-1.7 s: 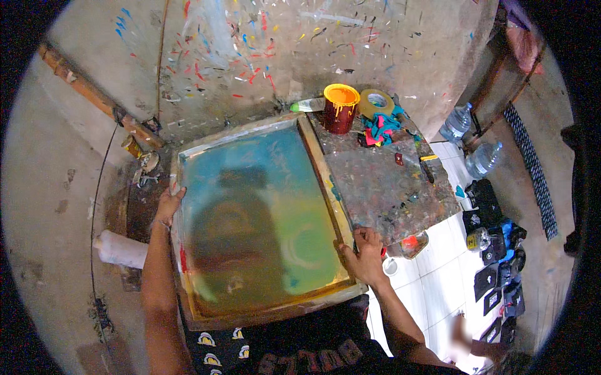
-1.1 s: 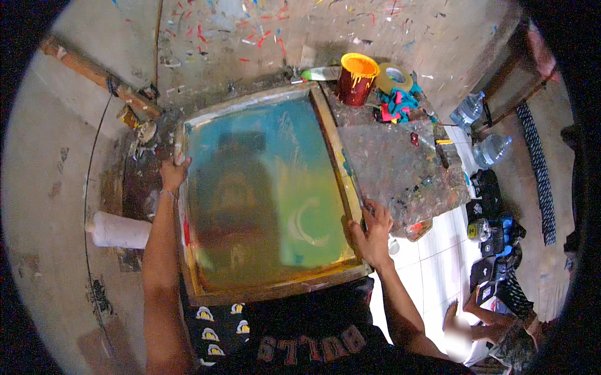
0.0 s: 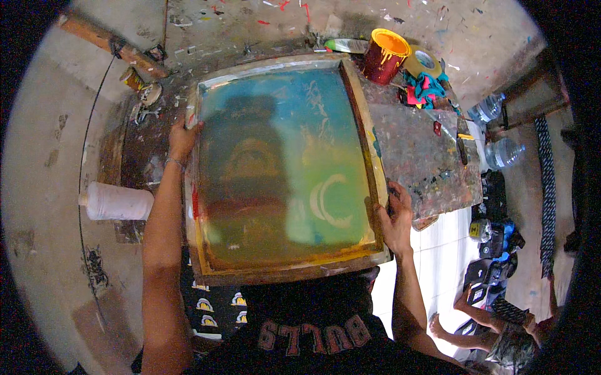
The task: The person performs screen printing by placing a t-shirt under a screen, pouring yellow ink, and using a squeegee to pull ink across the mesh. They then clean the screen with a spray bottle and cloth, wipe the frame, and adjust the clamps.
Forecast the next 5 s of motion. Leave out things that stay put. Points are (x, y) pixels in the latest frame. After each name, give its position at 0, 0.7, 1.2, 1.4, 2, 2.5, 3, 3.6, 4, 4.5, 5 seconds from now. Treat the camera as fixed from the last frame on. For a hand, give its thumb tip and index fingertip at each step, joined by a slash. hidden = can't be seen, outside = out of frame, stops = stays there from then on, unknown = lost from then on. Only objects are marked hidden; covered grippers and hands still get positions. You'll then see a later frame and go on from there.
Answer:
wooden screen printing frame: (284, 169) (282, 166) (284, 165) (284, 166) (281, 164) (268, 159) (267, 163) (281, 167) stops
metal hinge clamp: (142, 112) (142, 112) (142, 112) (142, 112) (142, 112) (142, 112) (142, 112) (142, 112) (141, 111) (117, 90) (273, 152)
left hand: (202, 123)/(189, 116) (198, 122)/(187, 117) (200, 121)/(192, 117) (201, 120)/(193, 115) (201, 118)/(189, 111) (182, 121)/(173, 117) (184, 128)/(178, 125) (147, 122)/(147, 115) (145, 121)/(143, 116) (124, 85)/(122, 91) (265, 98)/(272, 110)
right hand: (377, 205)/(385, 190) (375, 206)/(384, 189) (372, 206)/(381, 187) (372, 205)/(381, 187) (372, 206)/(380, 188) (360, 208)/(371, 192) (361, 217)/(374, 191) (394, 180)/(397, 168) (397, 178)/(400, 166) (383, 153)/(383, 139) (272, 125)/(273, 113)

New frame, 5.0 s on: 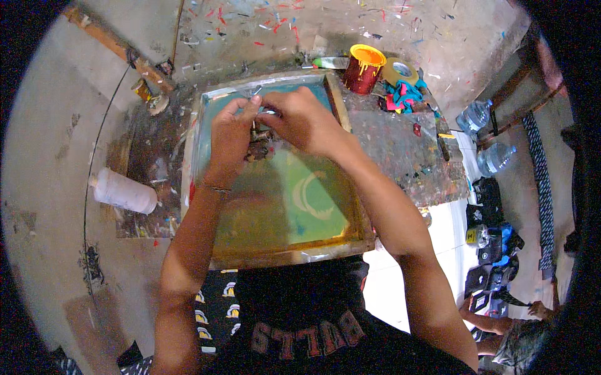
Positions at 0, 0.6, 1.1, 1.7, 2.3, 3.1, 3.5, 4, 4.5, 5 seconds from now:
metal hinge clamp: (260, 134) (279, 132) (275, 78) (275, 81) (277, 79) (276, 75) (274, 75) (276, 74) (277, 79) (279, 73)
left hand: (256, 97)/(261, 109) (273, 126)/(284, 127) (278, 78)/(274, 75) (278, 81)/(269, 73) (282, 78)/(274, 69) (285, 78)/(279, 78) (286, 77)/(281, 77) (287, 74)/(283, 72) (285, 76)/(280, 76) (290, 75)/(280, 77)
right hand: (261, 118)/(262, 109) (292, 120)/(289, 114) (281, 71)/(280, 69) (274, 66)/(276, 68) (269, 66)/(270, 67) (269, 65)/(272, 63) (268, 69)/(270, 70) (269, 70)/(274, 67) (267, 70)/(272, 68) (275, 70)/(274, 71)

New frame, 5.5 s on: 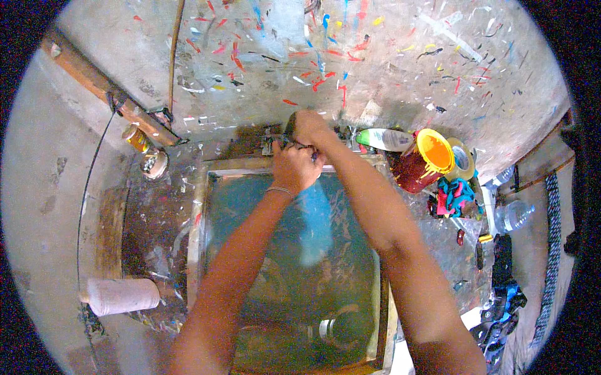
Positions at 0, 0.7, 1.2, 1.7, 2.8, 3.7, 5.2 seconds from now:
metal hinge clamp: (312, 154) (314, 147) (315, 142) hidden (311, 144) (312, 158) (317, 157)
left hand: (323, 155)/(310, 157) (319, 160)/(308, 159) (328, 153)/(316, 158) (327, 153)/(315, 158) (328, 150)/(317, 150) (260, 255)/(254, 232) (186, 316)/(181, 313)
right hand: (291, 130)/(297, 127) (293, 130)/(298, 125) (300, 135)/(302, 131) (302, 132)/(306, 127) (301, 134)/(313, 142) (299, 135)/(312, 137) (302, 125)/(313, 126)

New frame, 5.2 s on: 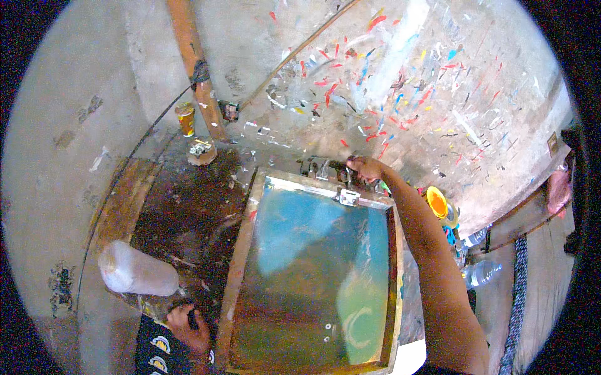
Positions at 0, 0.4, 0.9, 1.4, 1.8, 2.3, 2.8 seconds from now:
left hand: (195, 312)/(189, 308) (192, 313)/(187, 309) (193, 312)/(188, 309) (199, 311)/(192, 306) (192, 310)/(185, 302) (208, 308)/(200, 295) (223, 310)/(214, 294)
right hand: (342, 163)/(345, 166) (345, 167)/(351, 178) (339, 169)/(346, 174) (337, 173)/(347, 169) (361, 199)/(361, 202) (439, 228)/(443, 226) (441, 225)/(446, 215)

